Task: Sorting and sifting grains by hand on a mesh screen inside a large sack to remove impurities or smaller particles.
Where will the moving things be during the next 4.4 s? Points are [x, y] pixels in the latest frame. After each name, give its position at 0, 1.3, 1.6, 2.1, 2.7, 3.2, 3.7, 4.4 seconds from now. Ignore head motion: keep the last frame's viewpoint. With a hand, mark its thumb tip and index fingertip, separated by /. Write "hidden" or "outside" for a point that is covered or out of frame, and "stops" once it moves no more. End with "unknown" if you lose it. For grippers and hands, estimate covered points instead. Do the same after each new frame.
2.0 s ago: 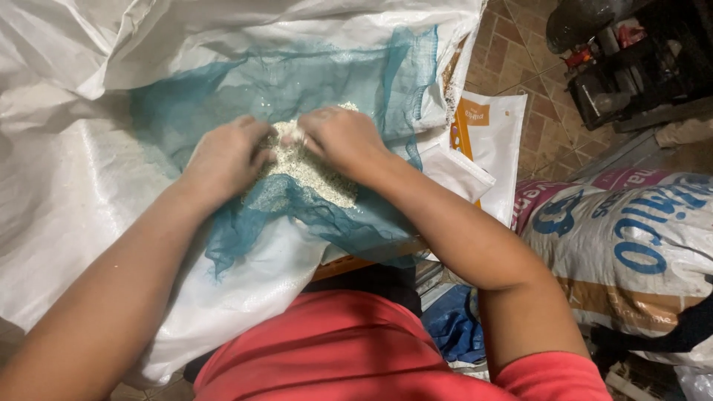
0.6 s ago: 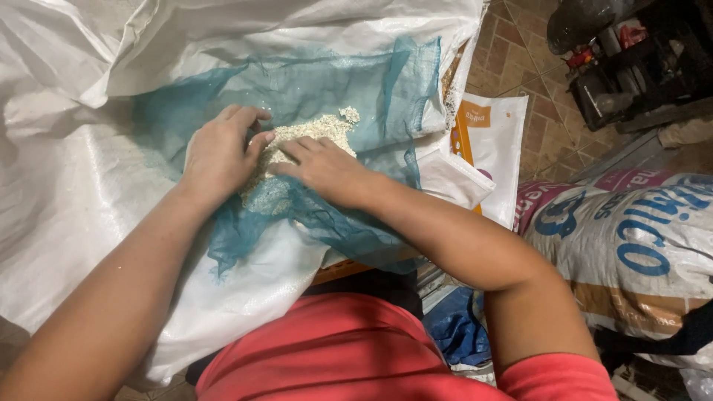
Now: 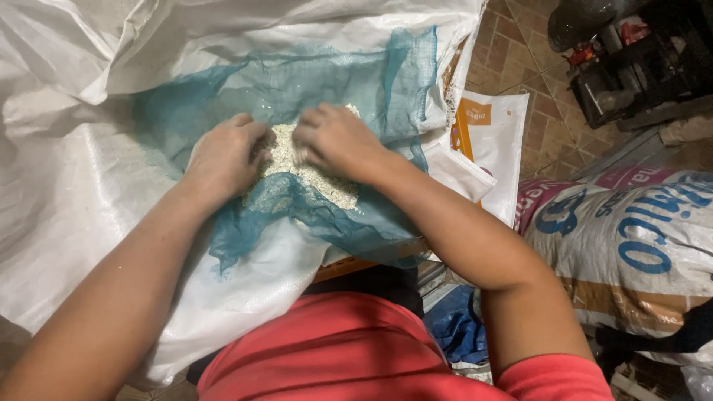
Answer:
pile of pale grains: [292, 162] [288, 155] [297, 165] [295, 164] [298, 163] [302, 162] [300, 164] [277, 159]
left hand: [267, 155]/[264, 143] [265, 158]/[262, 149] [270, 151]/[263, 156] [273, 163]/[273, 158] [275, 163]/[277, 150] [271, 154]/[274, 149] [278, 143]/[273, 132] [245, 118]/[241, 91]
right hand: [304, 146]/[297, 142] [302, 160]/[290, 156] [283, 146]/[306, 144] [305, 149]/[297, 145] [306, 172]/[298, 137] [316, 143]/[304, 134] [292, 133]/[306, 130] [280, 148]/[282, 147]

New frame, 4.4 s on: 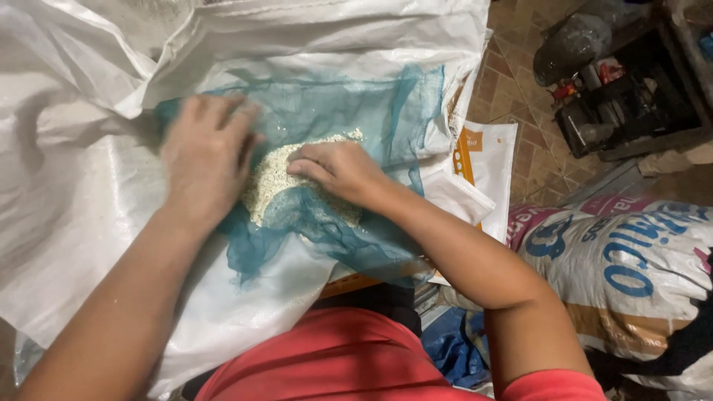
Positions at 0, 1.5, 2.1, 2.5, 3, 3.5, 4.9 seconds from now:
blue mesh screen: [312, 125] [294, 142] [295, 136] [302, 133] [309, 137] [310, 130] [316, 125]
pile of pale grains: [285, 176] [317, 185] [317, 185] [317, 185] [317, 185] [317, 185] [325, 185]
left hand: [257, 136]/[255, 112] [234, 85]/[243, 78] [218, 206]/[208, 168] [308, 258]/[328, 219] [253, 293]/[264, 291] [287, 151]/[291, 149] [320, 160]/[335, 162]
right hand: [289, 166]/[289, 165] [308, 251]/[296, 246] [416, 219]/[400, 199] [403, 212]/[386, 194] [423, 168]/[410, 152] [338, 149]/[332, 145] [347, 191]/[327, 170]

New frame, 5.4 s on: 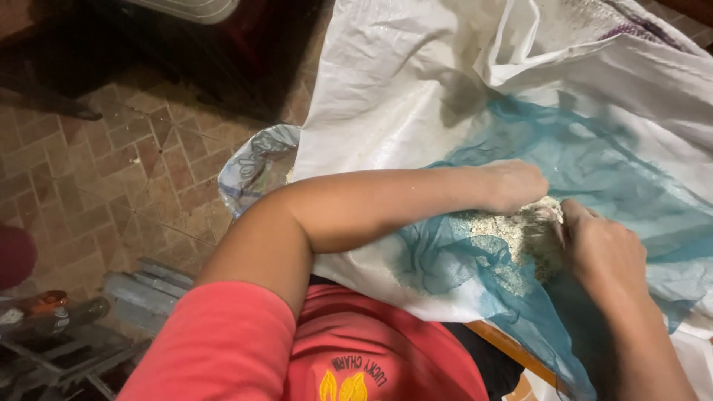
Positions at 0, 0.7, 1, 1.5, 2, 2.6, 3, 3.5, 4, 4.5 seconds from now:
pile of pale grains: [524, 229] [517, 236] [523, 233] [519, 230] [515, 229] [522, 227] [528, 223] [508, 220] [510, 211] [499, 220]
left hand: [509, 190]/[511, 203] [506, 217]/[524, 201] [512, 216]/[511, 201] [495, 231]/[524, 196] [512, 214]/[522, 199] [523, 204]/[510, 210] [519, 186]/[515, 200] [517, 200]/[509, 198] [515, 191]/[516, 190] [493, 186]/[495, 185]
right hand: [553, 222]/[576, 235] [539, 242]/[541, 216] [558, 225]/[560, 199] [538, 251]/[541, 207] [536, 244]/[538, 213] [550, 222]/[568, 232] [582, 238]/[558, 201] [535, 250]/[528, 200] [528, 250]/[510, 210] [523, 216]/[523, 206]

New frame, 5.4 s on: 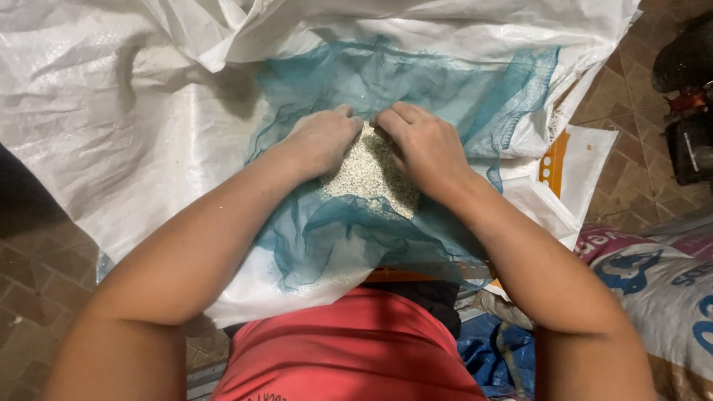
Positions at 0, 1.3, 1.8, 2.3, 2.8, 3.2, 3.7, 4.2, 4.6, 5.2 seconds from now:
blue mesh screen: [373, 98] [394, 113] [374, 106] [353, 105] [372, 108] [387, 106] [380, 102] stops
pile of pale grains: [368, 173] [380, 168] [367, 168] [338, 161] [372, 167] [375, 160] [366, 164] stops
left hand: [344, 150]/[349, 141] [343, 188]/[350, 134] [341, 151]/[347, 113] [334, 117]/[325, 119] [346, 161]/[350, 139] [325, 181]/[341, 122] [331, 183]/[348, 132] [345, 151]/[339, 143] [340, 167]/[350, 135] [330, 157]/[345, 136]
right hand: [380, 133]/[383, 131] [434, 137]/[445, 115] [407, 136]/[394, 121] [362, 131]/[365, 130] [405, 131]/[391, 113] [414, 128]/[407, 124] [386, 202]/[365, 134] [394, 145]/[391, 137] [380, 200]/[364, 133] [381, 150]/[372, 136]

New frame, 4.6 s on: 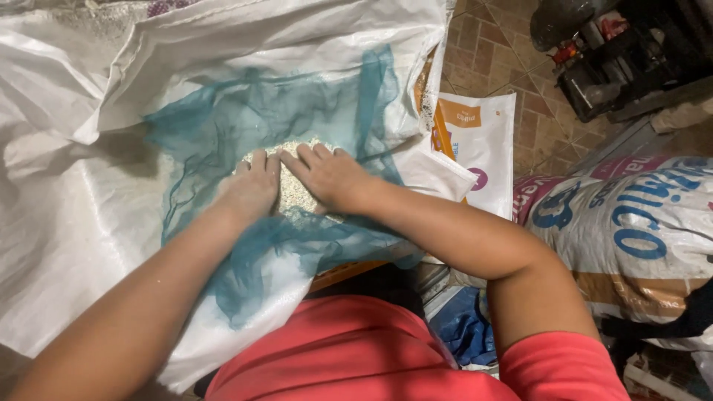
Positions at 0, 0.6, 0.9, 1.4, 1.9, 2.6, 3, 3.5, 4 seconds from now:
pile of pale grains: [294, 183] [296, 186] [295, 187] [298, 187] [318, 176] [317, 178] [318, 181] [315, 172] [312, 182]
left hand: [272, 192]/[274, 161] [260, 187]/[270, 163] [267, 185]/[256, 189] [273, 196]/[273, 169] [290, 181]/[295, 174] [293, 202]/[292, 147] [299, 199]/[295, 145] [294, 202]/[295, 154] [270, 197]/[283, 151]
right hand: [318, 212]/[283, 156] [304, 166]/[292, 156] [286, 170]/[295, 166] [303, 196]/[296, 168] [325, 165]/[322, 155] [333, 208]/[314, 147] [339, 205]/[314, 150] [337, 198]/[321, 162] [344, 192]/[298, 162]

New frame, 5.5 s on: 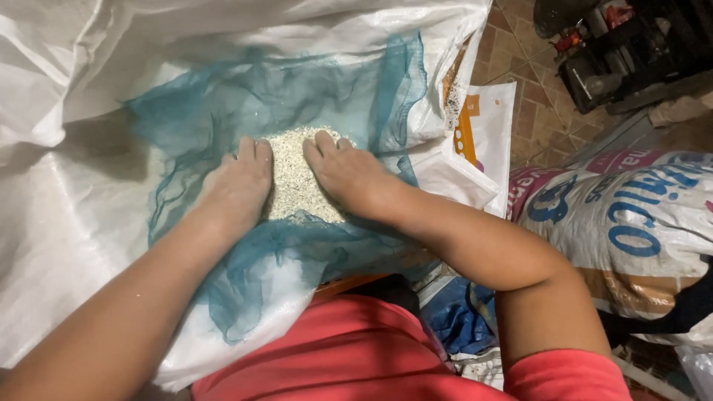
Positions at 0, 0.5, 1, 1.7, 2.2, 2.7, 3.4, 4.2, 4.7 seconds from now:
pile of pale grains: [295, 178] [300, 179] [300, 182] [288, 180] [282, 182] [293, 182] [293, 180] [281, 169] [296, 163]
left hand: [248, 189]/[261, 155] [279, 188]/[272, 157] [275, 163]/[282, 145] [241, 175]/[256, 132] [231, 187]/[247, 128] [268, 211]/[263, 146] [248, 148]/[239, 152] [246, 142]/[254, 104] [253, 139]/[258, 106]
right hand: [325, 189]/[313, 150] [304, 177]/[286, 142] [303, 159]/[280, 136] [286, 177]/[271, 152] [299, 181]/[284, 178] [329, 178]/[298, 151] [304, 127]/[327, 133] [302, 178]/[285, 178] [280, 251]/[270, 234]

